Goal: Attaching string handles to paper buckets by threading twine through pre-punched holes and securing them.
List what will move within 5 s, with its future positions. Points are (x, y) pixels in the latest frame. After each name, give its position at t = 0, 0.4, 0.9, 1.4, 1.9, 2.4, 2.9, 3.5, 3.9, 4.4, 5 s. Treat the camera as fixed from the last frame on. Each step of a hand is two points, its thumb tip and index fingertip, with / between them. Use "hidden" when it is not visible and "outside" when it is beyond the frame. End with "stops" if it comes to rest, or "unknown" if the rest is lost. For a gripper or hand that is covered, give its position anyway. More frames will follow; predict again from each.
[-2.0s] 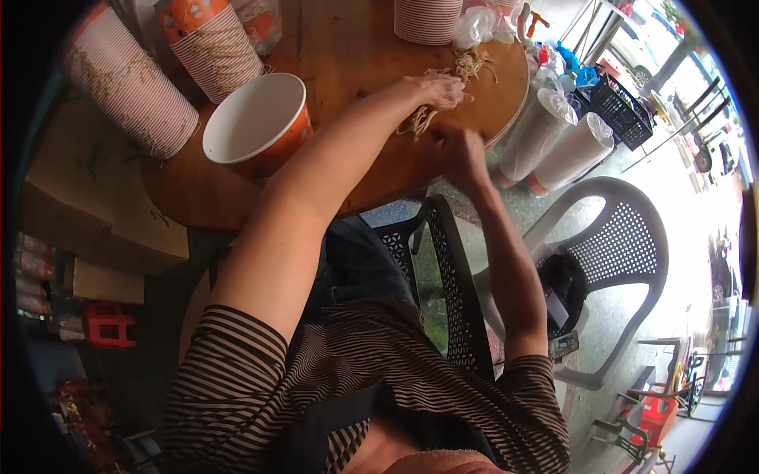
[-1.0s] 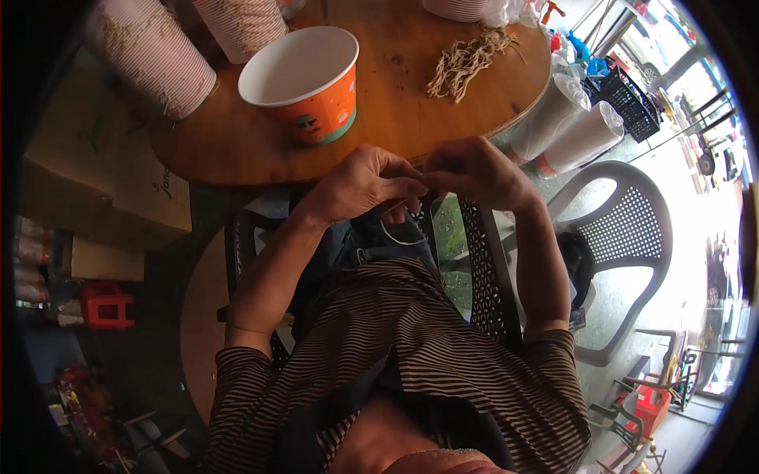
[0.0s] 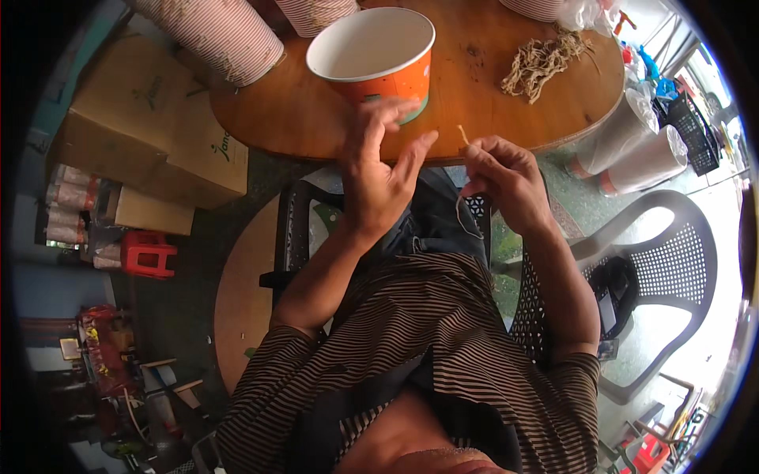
orange paper bucket: (375, 62) (383, 64) (387, 76) (429, 92) (431, 96) (435, 96) (428, 97) (432, 98) (430, 97) (417, 101) (406, 143)
piece of twine: (464, 190) (482, 177) (480, 189) (486, 193) (485, 192) (482, 183) (481, 179) (482, 181) (480, 179) (444, 114) (478, 151)
left hand: (432, 135)/(416, 105) (388, 82)/(388, 69) (411, 105)/(405, 79) (426, 135)/(425, 122) (433, 139)/(434, 121) (437, 133)/(444, 111) (447, 121)/(458, 116) (450, 122)/(456, 119) (453, 121)/(458, 114) (404, 81)/(403, 87) (466, 112)/(471, 97)
right hand: (474, 147)/(467, 157) (484, 141)/(479, 154) (472, 143)/(464, 153) (467, 153)/(452, 156) (469, 148)/(457, 151) (465, 139)/(452, 142) (462, 137)/(454, 145) (461, 134)/(453, 145) (462, 137)/(453, 147) (473, 134)/(476, 105) (469, 125)/(460, 118)

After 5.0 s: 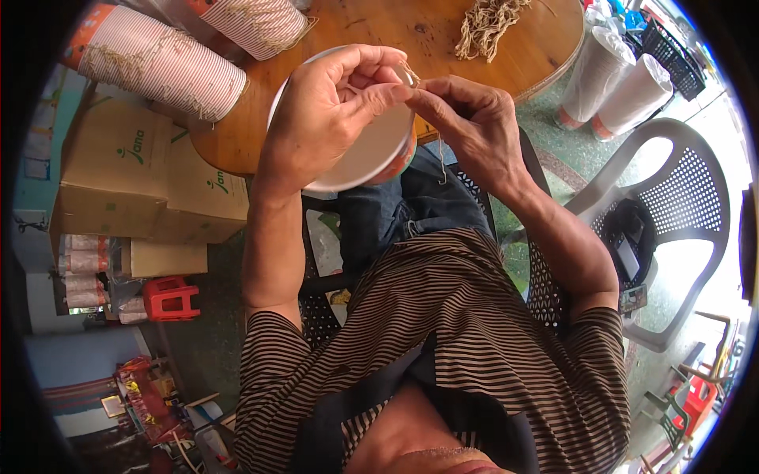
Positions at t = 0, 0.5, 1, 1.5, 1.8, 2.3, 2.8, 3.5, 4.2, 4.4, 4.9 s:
orange paper bucket: (353, 130) (355, 120) (347, 40) (347, 40) (347, 40) (347, 40) (331, 65) (345, 60) (357, 57) (342, 69) (344, 66)
piece of twine: (432, 118) (393, 87) (412, 123) (422, 70) (407, 46) (404, 72) (385, 72) (384, 71) (384, 81) (373, 53) (376, 52)
left hand: (404, 84)/(409, 69) (392, 64)/(390, 61) (373, 46)/(383, 43) (403, 66)/(408, 65) (390, 59)/(392, 64) (374, 57)/(382, 50) (361, 70)/(366, 46) (372, 69)/(377, 60) (363, 54)/(352, 41) (369, 65)/(360, 38) (366, 51)/(353, 35)
right hand: (415, 96)/(408, 93) (391, 136)/(391, 96) (401, 88)/(405, 47) (443, 36)/(418, 42) (420, 67)/(403, 51) (399, 78)/(404, 73) (391, 80)/(397, 85) (405, 63)/(386, 73) (378, 70)/(377, 86) (391, 52)/(386, 76) (383, 59)/(375, 77)

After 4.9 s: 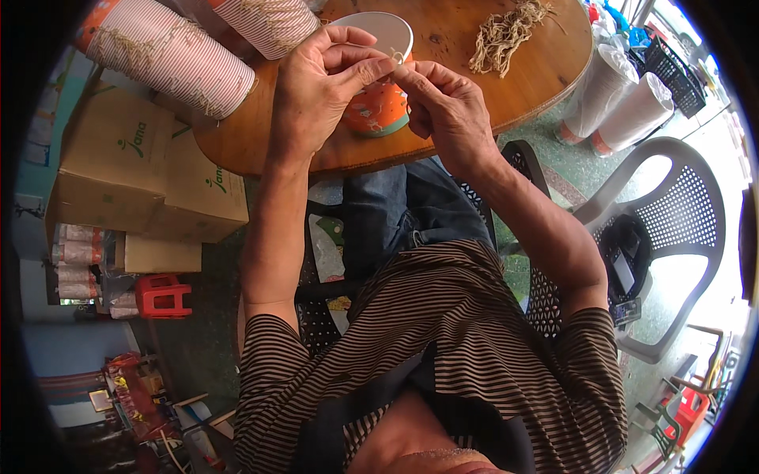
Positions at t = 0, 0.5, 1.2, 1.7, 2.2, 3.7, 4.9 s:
orange paper bucket: (366, 71) (367, 71) (361, 72) (358, 73) (357, 76) (378, 70) (387, 67)
piece of twine: (397, 59) (397, 61) (394, 77) (397, 83) (397, 76) (429, 78) (445, 73)
left hand: (388, 58)/(375, 41) (389, 61)/(386, 56) (383, 69)/(382, 65) (386, 71)/(392, 75) (386, 66)/(393, 66) (422, 69)/(424, 48) (421, 71)/(422, 75)
right hand: (404, 68)/(393, 85) (408, 70)/(399, 77) (406, 83)/(405, 73) (406, 78)/(410, 76) (412, 74)/(394, 87) (444, 54)/(421, 65) (449, 47)/(447, 46)

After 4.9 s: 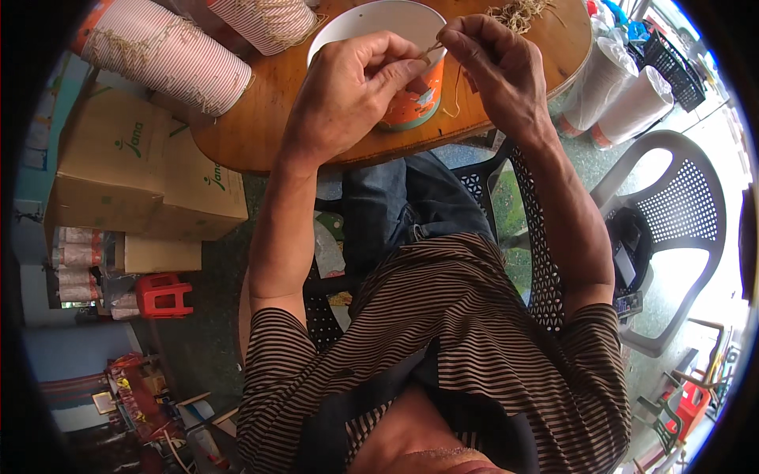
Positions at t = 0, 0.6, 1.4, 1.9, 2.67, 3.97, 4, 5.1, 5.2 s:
orange paper bucket: (387, 59) (408, 63) (386, 44) (383, 45) (364, 75) (334, 101) stops
piece of twine: (446, 64) (447, 70) (411, 99) (403, 122) (458, 52) (318, 163) (319, 163) (307, 172) (307, 171)
left hand: (421, 62)/(422, 66) (420, 68)/(412, 61) (388, 50)/(397, 39) (388, 60)/(387, 48) (284, 88)/(301, 86) (368, 193)/(382, 173) (364, 192)/(379, 169) (368, 219)/(372, 221) (369, 223)/(372, 225)
right hand: (450, 38)/(447, 38) (458, 60)/(453, 54) (453, 148)/(440, 135) (442, 161)/(436, 148) (595, 45)/(572, 28) (428, 199)/(428, 205) (429, 199)/(429, 206) (409, 199)/(398, 191) (399, 188)/(378, 176)

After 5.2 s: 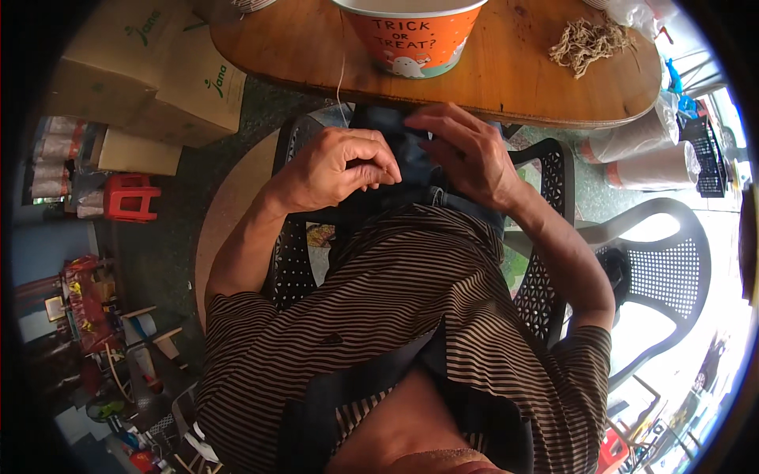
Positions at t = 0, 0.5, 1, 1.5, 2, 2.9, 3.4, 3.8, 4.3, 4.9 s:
orange paper bucket: (410, 28) (410, 28) (410, 28) (410, 28) (410, 28) (432, 19) (481, 32) (494, 35) (493, 37) (499, 39)
piece of twine: (339, 90) (342, 80) (368, 99) (406, 99) (462, 62) outside (522, 16) (548, 37) stops
left hand: (390, 171)/(393, 174) (335, 116)/(334, 116) (376, 195)/(377, 202) (357, 145)/(372, 152) outside (409, 40)/(407, 28) (485, 67)/(483, 49) (507, 73)/(502, 57) (510, 77)/(514, 52) (514, 80)/(522, 48)
right hand: (436, 144)/(419, 124) (430, 119)/(408, 108) (396, 188)/(351, 143) (413, 140)/(409, 136) (546, 55)/(531, 59) (613, 4)/(609, 8) (561, 87)/(553, 81) (539, 98)/(536, 95) (531, 94)/(535, 91) (527, 86)/(531, 81)

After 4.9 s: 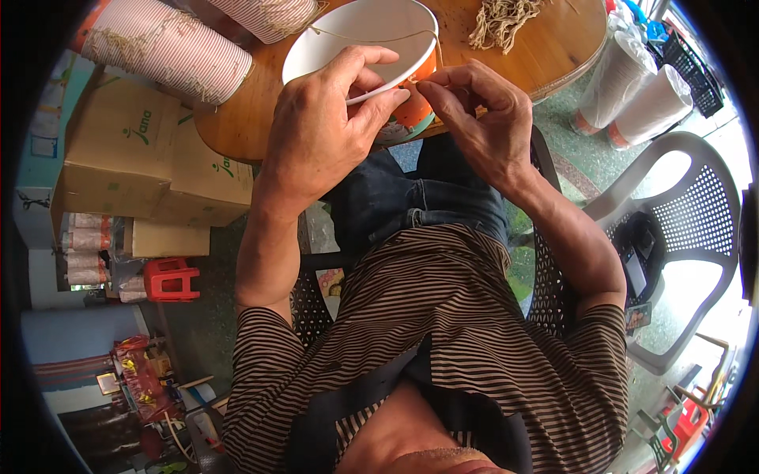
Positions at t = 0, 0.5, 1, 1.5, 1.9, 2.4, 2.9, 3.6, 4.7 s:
orange paper bucket: (368, 65) (368, 64) (371, 65) (377, 66) (380, 63) (366, 77) (369, 78) (367, 82) (356, 82)
piece of twine: (429, 33) (425, 39) (430, 43) (432, 42) (436, 39) (426, 39) (418, 34) (417, 34) (379, 41)
left hand: (402, 93)/(395, 60) (409, 91)/(402, 65) (414, 95)/(404, 68) (401, 64)/(413, 56) (413, 64)/(414, 62) (399, 65)/(399, 66) (382, 63)/(384, 68) (406, 74)/(412, 75) (389, 55)/(393, 49)
right hand: (427, 90)/(431, 83) (431, 88)/(431, 78) (428, 90)/(432, 83) (424, 84)/(426, 78) (427, 80)/(425, 77) (421, 92)/(429, 70) (442, 88)/(434, 37) (434, 85)/(425, 37) (395, 71)/(390, 72)

